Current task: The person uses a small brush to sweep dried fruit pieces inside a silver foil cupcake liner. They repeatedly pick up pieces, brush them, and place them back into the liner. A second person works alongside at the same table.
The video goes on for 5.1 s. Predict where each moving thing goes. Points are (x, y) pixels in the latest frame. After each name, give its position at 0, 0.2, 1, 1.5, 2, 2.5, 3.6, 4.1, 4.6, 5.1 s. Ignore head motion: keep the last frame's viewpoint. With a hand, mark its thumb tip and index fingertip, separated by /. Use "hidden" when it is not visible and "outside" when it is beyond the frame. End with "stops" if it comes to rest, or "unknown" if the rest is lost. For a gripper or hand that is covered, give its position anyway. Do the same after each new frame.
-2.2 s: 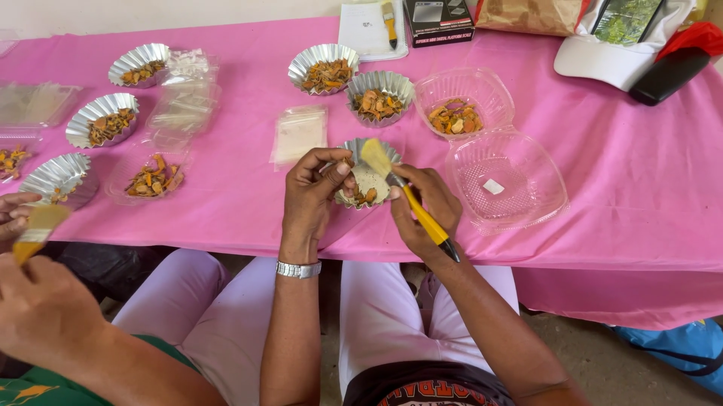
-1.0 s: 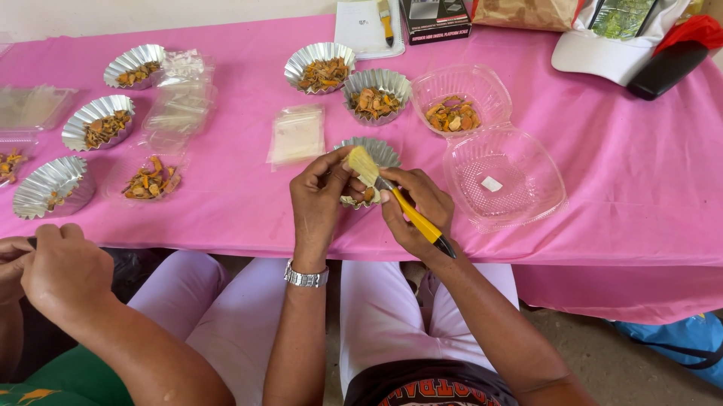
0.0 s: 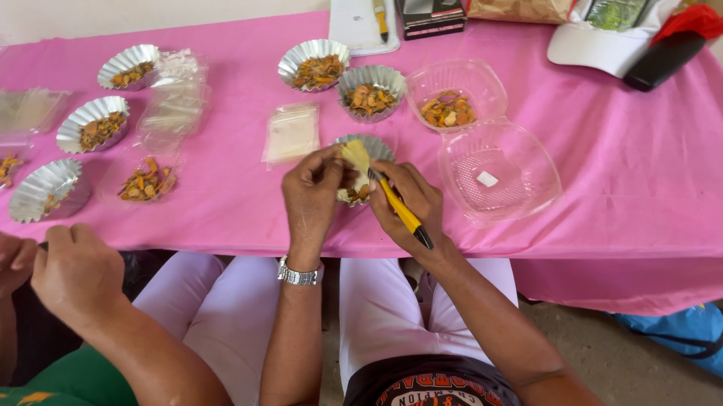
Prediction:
small brush with yellow and black handle: (391, 198) (394, 192) (427, 186) (423, 186) (422, 186) (397, 191) (402, 185) (389, 188) (392, 184) (396, 183)
orange dried fruit slice: hidden hidden hidden hidden (360, 164) (351, 151) hidden hidden hidden (348, 135)
left hand: (335, 162)/(340, 144) (362, 114)/(365, 102) (378, 80)/(380, 98) (372, 199)/(363, 188) (360, 166)/(362, 161) (354, 151)/(354, 145) (360, 150)/(364, 147) (356, 147)/(362, 138) (356, 146)/(358, 123) (347, 144)/(349, 121)
right hand: (380, 177)/(377, 161) (382, 174)/(381, 159) (417, 168)/(423, 145) (412, 167)/(419, 144) (407, 166)/(414, 142) (380, 177)/(382, 152) (381, 165)/(386, 149) (367, 172)/(368, 156) (373, 169)/(373, 151) (378, 167)/(380, 146)

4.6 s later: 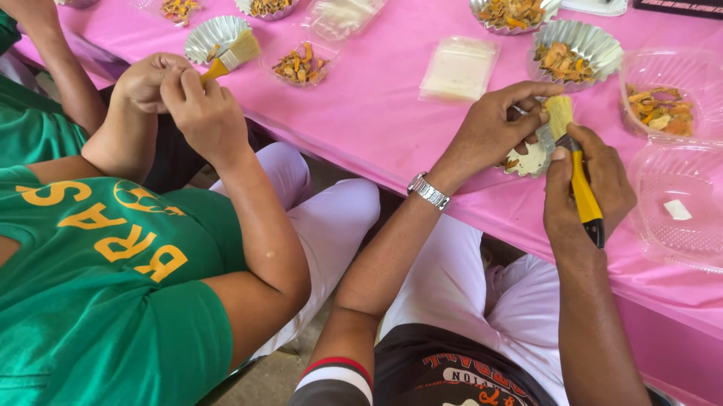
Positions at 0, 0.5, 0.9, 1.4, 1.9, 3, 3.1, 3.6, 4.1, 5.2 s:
small brush with yellow and black handle: (577, 175) (585, 175) (587, 177) (577, 178) (575, 177) (581, 187) (572, 189) (575, 191) (595, 199) (583, 195)
orange dried fruit slice: hidden (543, 99) (547, 108) hidden hidden hidden (530, 120) (536, 119) (543, 117) (529, 125)
left hand: (545, 115)/(563, 89) (535, 108)/(556, 82) (541, 116)/(563, 91) (540, 118)/(566, 91) (537, 121)/(562, 95) (530, 131)/(550, 102) (530, 129)/(555, 101) (529, 128)/(553, 100) (532, 127)/(552, 101) (528, 124)/(547, 114)
right hand: (564, 148)/(574, 128) (572, 149)/(590, 126) (576, 149)/(585, 129) (562, 151)/(573, 132) (561, 152)/(571, 133) (569, 160)/(581, 136) (557, 165)/(565, 147) (560, 165)/(565, 149) (582, 167)/(595, 147) (567, 167)/(581, 144)

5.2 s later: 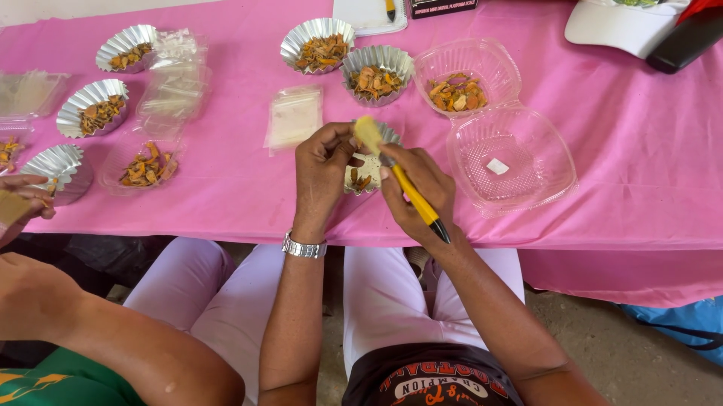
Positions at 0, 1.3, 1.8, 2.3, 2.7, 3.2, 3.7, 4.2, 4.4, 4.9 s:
small brush with yellow and black handle: (404, 184) (415, 185) (431, 175) (428, 178) (420, 179) (405, 181) (422, 182) (407, 184) (402, 186) (405, 191)
orange dried fruit slice: (355, 140) (414, 70) hidden hidden hidden hidden hidden hidden hidden hidden
left hand: (354, 139)/(363, 126) (407, 67)/(420, 73) (372, 83)/(376, 108) (350, 171)/(354, 165) (368, 126)/(363, 131) (362, 125)/(364, 132) (353, 120)/(355, 124) (358, 124)/(360, 127) (360, 123)/(363, 126) (352, 120)/(355, 121)
right hand: (384, 166)/(381, 147) (403, 166)/(394, 150) (418, 153)/(422, 134) (414, 154)/(416, 136) (402, 157)/(402, 136) (386, 164)/(383, 145) (408, 156)/(402, 142) (387, 164)/(384, 149) (382, 167)/(380, 150) (386, 173)/(382, 157)

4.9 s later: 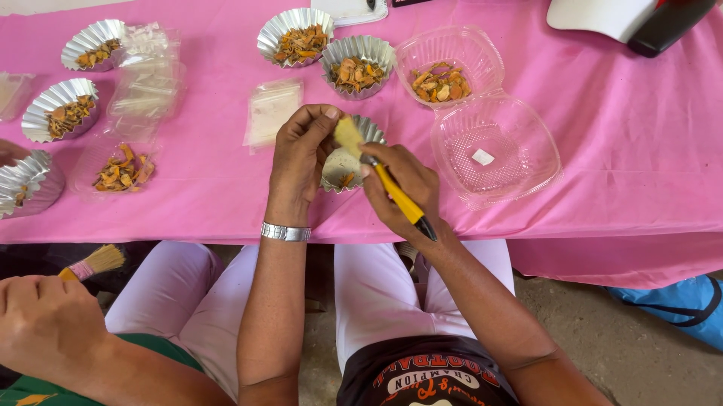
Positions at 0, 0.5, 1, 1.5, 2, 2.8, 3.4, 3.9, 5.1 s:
small brush with yellow and black handle: (389, 183) (403, 171) (395, 172) (394, 174) (383, 186) (379, 183) (372, 178) (389, 164) (389, 167)
thin orange dried fruit piece: hidden (349, 121) (348, 123) (348, 124) (347, 126) hidden hidden (346, 137) hidden
left hand: (333, 112)/(336, 112) (344, 127)/(347, 113) (351, 130)/(353, 102) (340, 130)/(344, 107) (334, 130)/(338, 109) (326, 133)/(334, 108) (326, 132)/(333, 109) (330, 139)/(337, 115) (348, 148)/(369, 141)
right hand: (369, 165)/(363, 149) (385, 151)/(385, 129) (376, 154)/(376, 132) (375, 155)/(375, 134) (359, 167)/(352, 152) (361, 165)/(353, 149) (358, 163)/(351, 147) (378, 148)/(369, 128) (372, 151)/(372, 147)

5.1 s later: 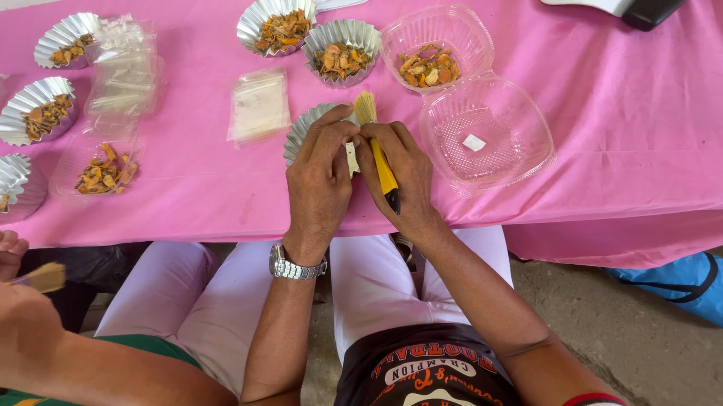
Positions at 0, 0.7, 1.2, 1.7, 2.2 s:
small brush with yellow and black handle: (378, 157) (379, 158) (367, 175) (374, 172) (393, 162)
left hand: (336, 139)/(356, 131) (336, 138)/(350, 133) (308, 123)/(317, 114) (331, 63)/(350, 53) (377, 7)/(391, 16)
right hand: (360, 140)/(360, 136) (355, 141)/(359, 138) (348, 160)/(341, 137) (361, 151)/(350, 143) (383, 140)/(369, 129)

